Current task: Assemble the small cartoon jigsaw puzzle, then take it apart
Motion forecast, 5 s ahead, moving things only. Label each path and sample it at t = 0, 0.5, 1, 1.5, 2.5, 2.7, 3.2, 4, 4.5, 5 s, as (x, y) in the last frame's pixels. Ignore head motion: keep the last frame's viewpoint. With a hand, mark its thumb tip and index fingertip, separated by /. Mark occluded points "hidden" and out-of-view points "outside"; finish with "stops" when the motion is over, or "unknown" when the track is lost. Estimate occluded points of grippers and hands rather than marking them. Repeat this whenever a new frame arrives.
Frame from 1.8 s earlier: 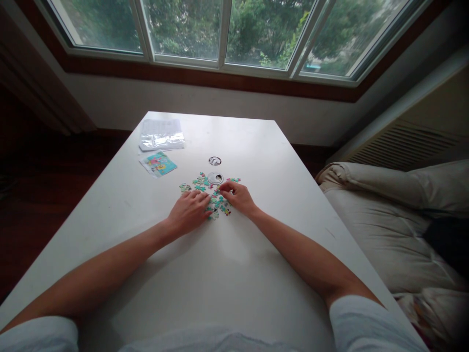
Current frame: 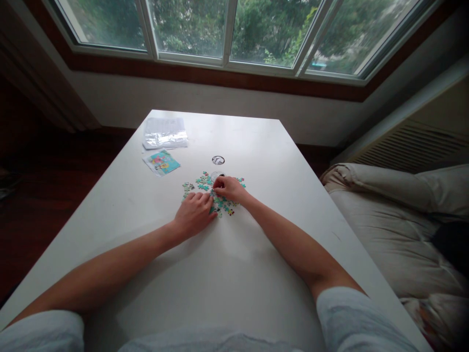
left hand: (216, 213)/(213, 202) (216, 213)/(213, 202) (215, 212)/(212, 204) (216, 211)/(212, 204) (220, 217)/(221, 213) (220, 215)/(219, 214) (222, 221)/(226, 213) (214, 227)/(222, 208) (223, 236)/(230, 213) (223, 246)/(226, 220)
right hand: (216, 190)/(214, 190) (215, 189)/(214, 190) (214, 188)/(213, 189) (212, 189)/(212, 189) (220, 184)/(220, 182) (217, 187)/(217, 184) (220, 182)/(216, 180) (225, 177)/(228, 178) (231, 182)/(234, 183) (223, 194)/(224, 194)

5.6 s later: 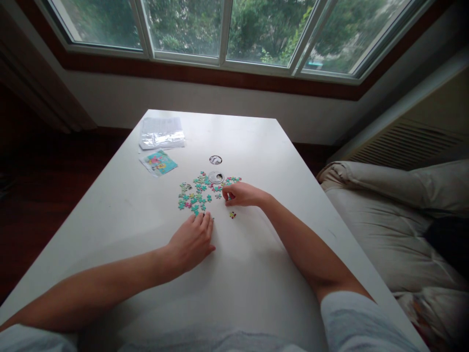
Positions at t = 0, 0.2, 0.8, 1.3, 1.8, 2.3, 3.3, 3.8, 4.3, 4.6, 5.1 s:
yellow and black puzzle piece: (232, 214) (232, 214) (234, 204) (236, 197) hidden hidden hidden hidden hidden hidden hidden
teal puzzle piece: hidden hidden hidden hidden (216, 205) (216, 207) (219, 196) stops
left hand: (214, 246)/(215, 222) (215, 246)/(213, 222) (209, 236)/(197, 230) (213, 233)/(203, 221) (217, 232)/(217, 213) (208, 205)/(212, 197) (212, 208)/(219, 199) stops
right hand: (228, 205)/(226, 201) (230, 202)/(228, 199) (222, 209)/(229, 203) (230, 194)/(232, 194) (221, 197)/(220, 199) (217, 209)/(218, 205) (224, 200)/(226, 195) (222, 199)/(225, 195) stops

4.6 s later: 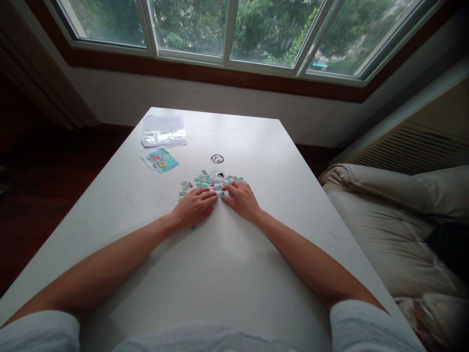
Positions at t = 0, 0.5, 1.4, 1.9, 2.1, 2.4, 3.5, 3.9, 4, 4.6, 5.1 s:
right hand: (223, 198)/(223, 192) (222, 198)/(222, 193) (219, 202)/(220, 197) (218, 202)/(220, 199) (218, 203)/(220, 200) (218, 202)/(220, 200) (229, 192)/(225, 192) (230, 191)/(226, 191) (230, 191)/(226, 192) (217, 204)/(223, 199) (223, 198)/(223, 196)

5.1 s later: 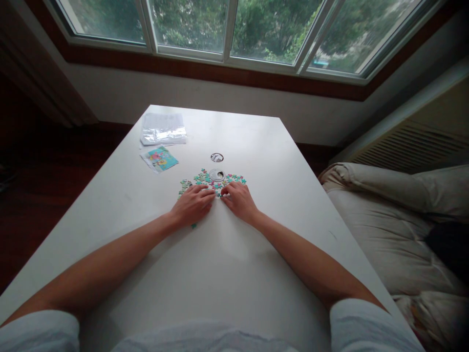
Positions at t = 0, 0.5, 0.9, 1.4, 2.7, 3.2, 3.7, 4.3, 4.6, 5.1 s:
teal puzzle piece: (218, 196) (216, 197) (216, 199) stops
left hand: (211, 204)/(217, 198) (212, 203)/(217, 201) (209, 200)/(214, 199) (211, 204)/(217, 201) (213, 206)/(213, 207) (211, 207)/(214, 208) (210, 207)/(215, 207) (210, 206)/(215, 205) (210, 205)/(214, 205) (193, 183)/(196, 184)

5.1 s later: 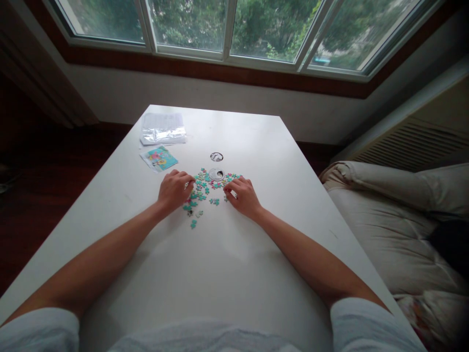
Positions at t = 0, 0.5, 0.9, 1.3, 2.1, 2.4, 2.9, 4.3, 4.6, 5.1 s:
teal patterned puzzle piece: hidden hidden hidden hidden (198, 190) (195, 190) (209, 198) (207, 199) (209, 202) (211, 202)
left hand: (193, 182)/(195, 183) (190, 183)/(192, 183) (196, 188)/(199, 187) (197, 191)/(200, 189) (196, 192)/(200, 191) (196, 192)/(197, 190) (210, 197)/(210, 197) (207, 200)/(209, 201) (207, 200)/(208, 201) (208, 204)/(209, 202)
right hand: (227, 191)/(225, 193) (227, 191)/(225, 194) (226, 192)/(225, 194) (225, 192)/(224, 194) (225, 192)/(224, 194) (225, 192)/(224, 194) (217, 200)/(217, 198) (220, 207)/(221, 208) (214, 205)/(216, 206) (218, 202)/(217, 201)

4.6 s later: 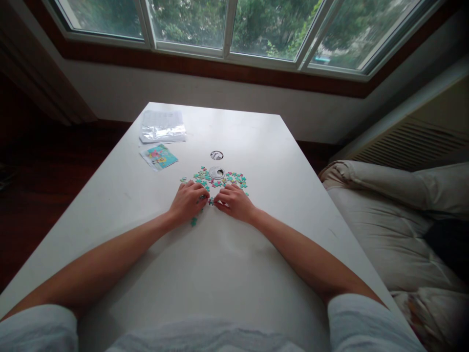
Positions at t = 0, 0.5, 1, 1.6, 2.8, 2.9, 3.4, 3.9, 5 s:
left hand: (208, 199)/(209, 200) (209, 202)/(210, 200) (209, 204)/(209, 201) (209, 203)/(208, 202) (210, 203)/(208, 203) (211, 204)/(209, 204) (213, 209)/(210, 207) (212, 206)/(218, 201) (216, 213)/(222, 212)
right hand: (214, 204)/(216, 205) (218, 201)/(217, 199) (217, 203)/(216, 198) (217, 203)/(216, 199) (217, 203)/(216, 199) (217, 203)/(217, 198) (236, 180)/(234, 181) (239, 179)/(236, 173) (242, 181)/(236, 179)

